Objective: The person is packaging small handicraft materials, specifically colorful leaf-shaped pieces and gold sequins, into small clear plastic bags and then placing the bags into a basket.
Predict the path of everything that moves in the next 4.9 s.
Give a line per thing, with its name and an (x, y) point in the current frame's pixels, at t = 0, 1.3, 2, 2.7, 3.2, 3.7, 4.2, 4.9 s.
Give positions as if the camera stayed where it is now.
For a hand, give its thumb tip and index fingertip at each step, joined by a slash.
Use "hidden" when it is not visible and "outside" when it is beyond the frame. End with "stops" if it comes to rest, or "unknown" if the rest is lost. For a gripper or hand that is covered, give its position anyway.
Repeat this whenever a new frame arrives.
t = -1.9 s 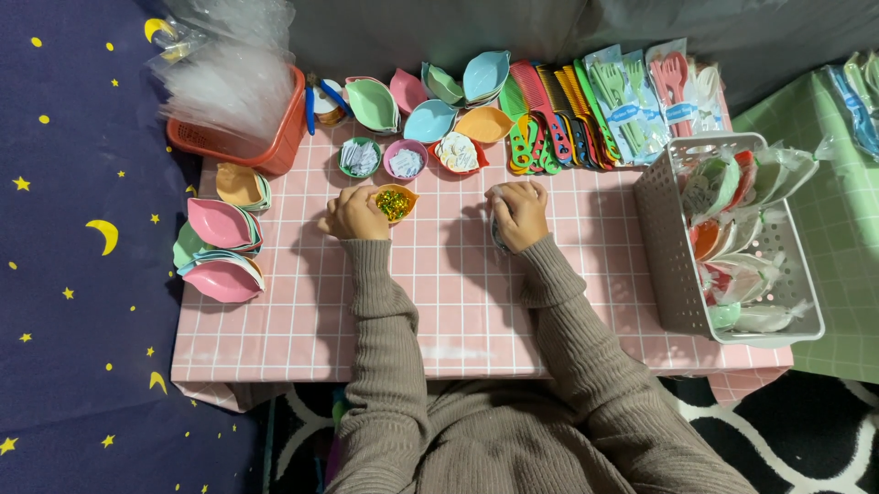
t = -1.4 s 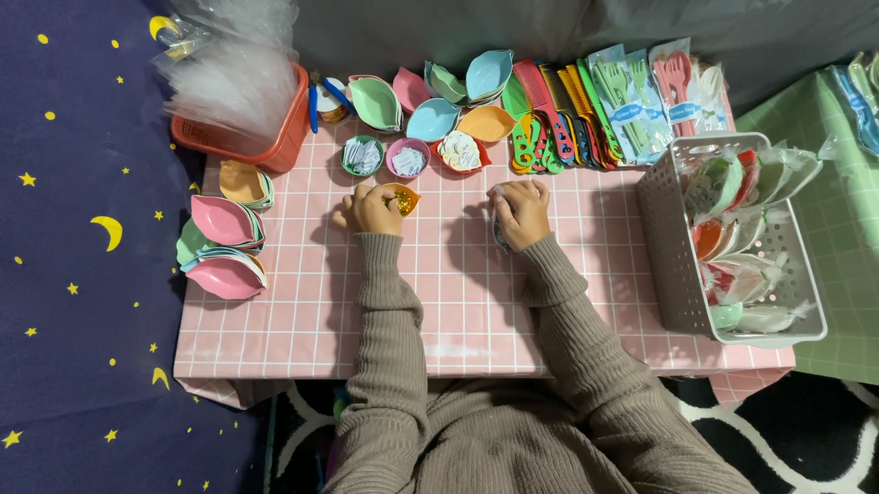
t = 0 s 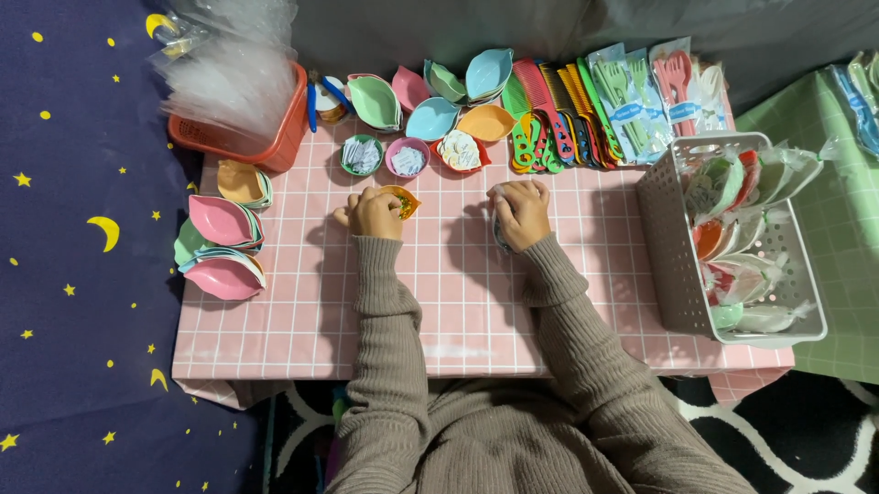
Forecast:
gold twist tie: hidden (386, 202) (463, 194) (477, 202) (482, 209) (481, 204) (481, 208) (481, 213)
left hand: (397, 212)/(398, 207) (392, 205)/(391, 200) (461, 202)/(465, 189) (475, 210)/(481, 199) (487, 218)/(483, 204) (482, 208)/(477, 201) (485, 209)/(479, 199) (489, 220)/(483, 210)
right hand: (497, 196)/(492, 200) (497, 197)/(489, 204) (488, 197)/(475, 192) (479, 201)/(481, 196) (476, 206)/(485, 194) (480, 203)/(481, 195) (476, 210)/(480, 199) (482, 209)/(487, 193)

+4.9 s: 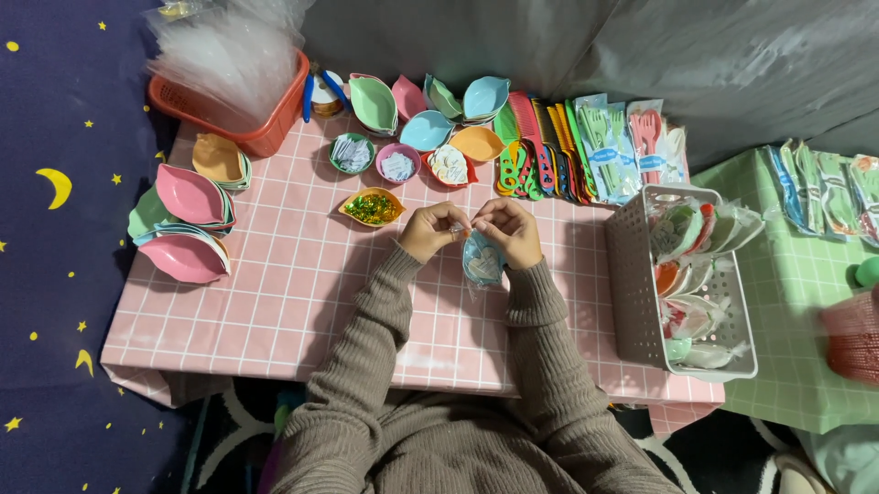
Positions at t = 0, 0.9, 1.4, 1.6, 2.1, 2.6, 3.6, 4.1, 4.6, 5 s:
blue leaf-shaped dish in a clear bag: (482, 258) (472, 244) (476, 254) (475, 258) (459, 263) (459, 262) (474, 242) (481, 236) (466, 232) (471, 227)
gold twist tie: (471, 226) (460, 219) (472, 226) (473, 228) (461, 230) (461, 228) (481, 212) (489, 212) hidden hidden
left hand: (478, 234)/(474, 223) (459, 218)/(464, 215) (470, 226)/(472, 217) (469, 227)/(461, 207) (463, 230)/(457, 213) (459, 230)/(454, 211) (471, 226)/(466, 194) (481, 228)/(482, 199) (502, 249)/(506, 213) (488, 240)/(492, 206)
right hand: (472, 223)/(479, 207) (481, 216)/(474, 219) (471, 225)/(475, 218) (469, 231)/(473, 217) (461, 233)/(461, 225) (462, 230)/(465, 226) (483, 211)/(496, 202) (492, 208)/(505, 200) stops

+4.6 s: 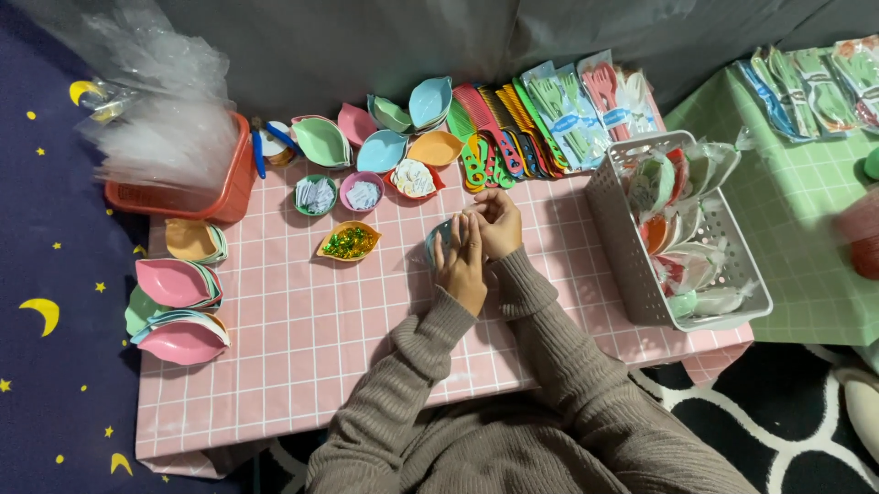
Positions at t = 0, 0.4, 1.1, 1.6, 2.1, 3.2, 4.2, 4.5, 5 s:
blue leaf-shaped dish in a clear bag: (442, 243) (446, 236) (448, 257) (456, 262) (452, 265) (450, 269) (512, 272) (709, 266) (780, 216)
gold twist tie: hidden hidden (456, 225) (455, 226) (452, 230) hidden hidden (792, 271) (853, 219)
left hand: (480, 251)/(472, 216) (464, 246)/(456, 213) (456, 229)/(448, 224) (455, 231)/(453, 226) (454, 230)/(452, 233) (448, 231)/(445, 232) (459, 239)/(457, 217) (461, 240)/(459, 232) (462, 244)/(465, 239)
right hand: (466, 211)/(474, 195) (470, 211)/(477, 197) (453, 226)/(454, 198) (454, 221)/(454, 215) (449, 227)/(451, 223) (448, 222)/(445, 213) (523, 274)/(528, 247) (711, 272)/(775, 243) (803, 219)/(836, 206)

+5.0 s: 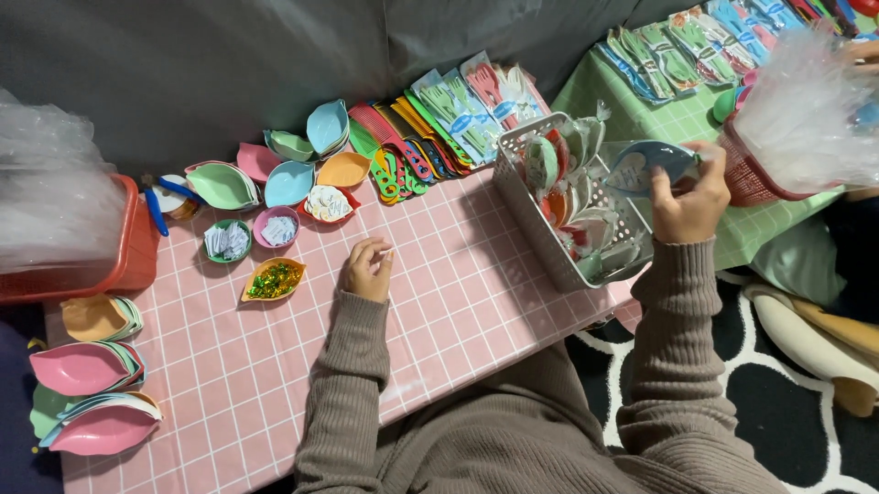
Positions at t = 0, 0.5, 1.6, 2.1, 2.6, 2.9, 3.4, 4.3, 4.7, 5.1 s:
blue leaf-shaped dish in a clear bag: (646, 169) (641, 151) (615, 185) (610, 191) (607, 193) (607, 193) (600, 192) stops
gold twist tie: (696, 159) hidden hidden hidden hidden hidden (618, 171) stops
right hand: (662, 167)/(681, 151) (665, 153)/(675, 132) (629, 184)/(632, 167) (607, 194)/(621, 174) (620, 170)/(625, 169) (612, 185)/(630, 155) (644, 238)/(627, 220) (643, 246)/(614, 238) (659, 262)/(633, 248) (631, 204)/(616, 192)

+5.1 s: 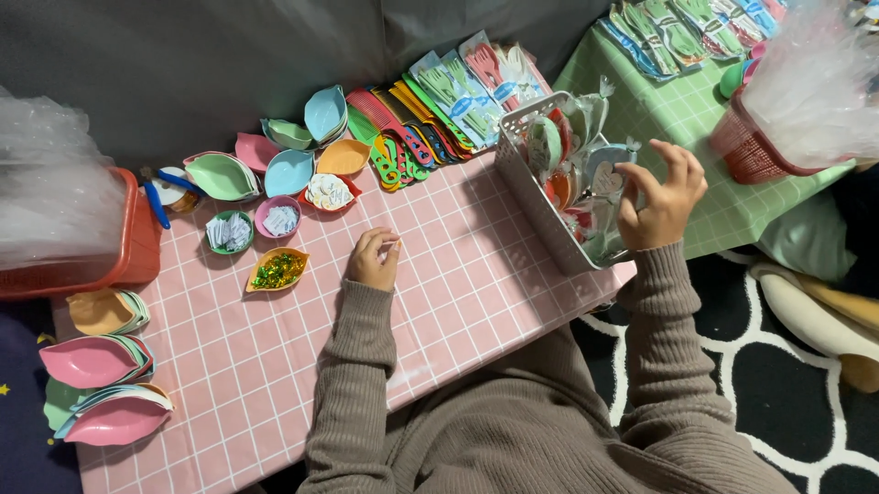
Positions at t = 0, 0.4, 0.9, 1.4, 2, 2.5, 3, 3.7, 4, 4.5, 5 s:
right hand: (635, 182)/(620, 171) (583, 158)/(579, 139) (593, 151)/(593, 131) (637, 177)/(613, 166) (624, 193)/(593, 165) (659, 211)/(635, 204) (637, 212)/(625, 213) (621, 228)/(593, 222) (628, 242)/(601, 235) (662, 237)/(631, 225) (641, 207)/(610, 188)

